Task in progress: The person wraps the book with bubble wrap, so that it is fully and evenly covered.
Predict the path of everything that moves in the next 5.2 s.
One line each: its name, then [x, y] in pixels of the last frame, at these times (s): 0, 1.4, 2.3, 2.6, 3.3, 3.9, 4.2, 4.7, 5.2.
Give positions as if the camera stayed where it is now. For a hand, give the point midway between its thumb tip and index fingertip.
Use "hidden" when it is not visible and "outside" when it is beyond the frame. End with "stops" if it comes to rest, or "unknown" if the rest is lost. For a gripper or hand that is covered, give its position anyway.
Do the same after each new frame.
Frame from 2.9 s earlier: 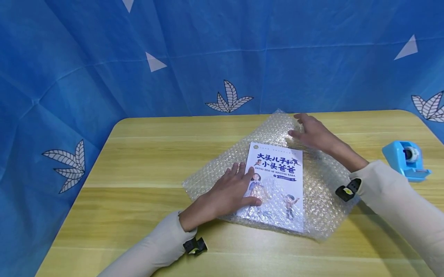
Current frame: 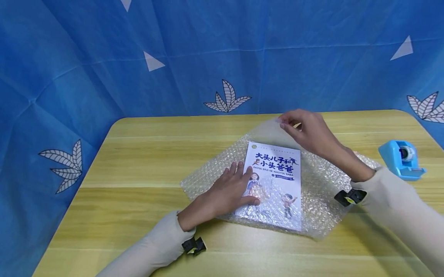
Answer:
right hand: [280, 125] [280, 156] [276, 174] [273, 176] [270, 172] stops

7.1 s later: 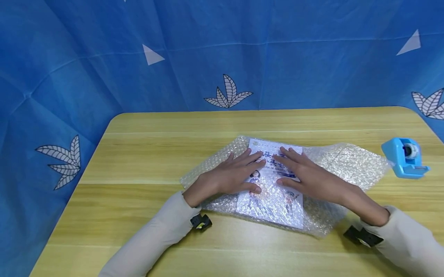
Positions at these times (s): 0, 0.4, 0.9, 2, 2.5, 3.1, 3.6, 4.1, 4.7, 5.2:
clear bubble wrap sheet: [280, 183] hidden hidden hidden [280, 182] [280, 182] [279, 182] [276, 183] [271, 183] [268, 183]
right hand: [276, 167] [290, 164] [338, 163] [387, 167] [385, 164] [380, 157] [351, 157] [329, 155] [306, 156] [296, 155]

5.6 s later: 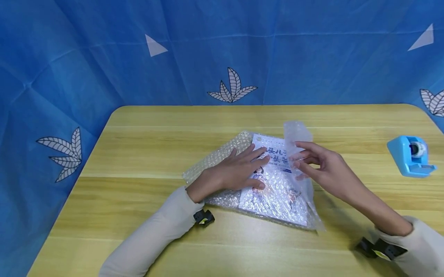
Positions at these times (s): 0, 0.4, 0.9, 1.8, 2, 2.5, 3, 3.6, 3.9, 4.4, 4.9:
left hand: [269, 171] [269, 171] [269, 171] [265, 165] [265, 159] [268, 169] [267, 169] unknown
right hand: [295, 153] [287, 155] [281, 158] [280, 170] [280, 174] [278, 175] [277, 164] [273, 167] [270, 168] [269, 168] unknown

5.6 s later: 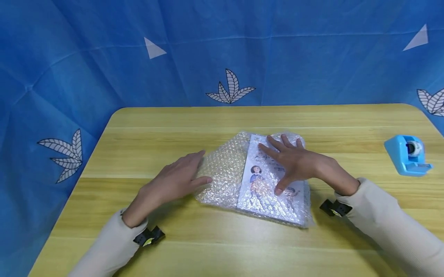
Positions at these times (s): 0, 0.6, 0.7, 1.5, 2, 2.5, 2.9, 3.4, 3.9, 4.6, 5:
clear bubble wrap sheet: [266, 178] [266, 179] [266, 179] [266, 178] [268, 178] [272, 178] stops
left hand: [210, 164] [195, 163] [195, 164] [201, 163] [215, 156] [241, 163] [266, 182] [273, 193] [267, 186] stops

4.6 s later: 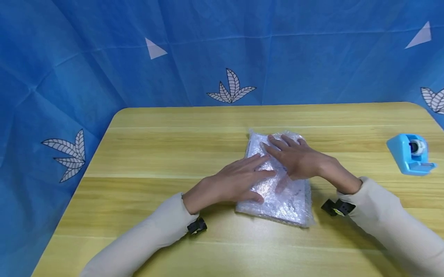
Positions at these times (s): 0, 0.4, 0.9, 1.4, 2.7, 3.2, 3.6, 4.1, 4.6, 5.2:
left hand: [269, 187] [270, 187] [270, 188] [269, 177] unknown
right hand: [269, 166] [272, 166] [271, 165] [272, 165] [283, 162] [296, 174] [307, 182] [314, 187] [316, 186] [326, 192]

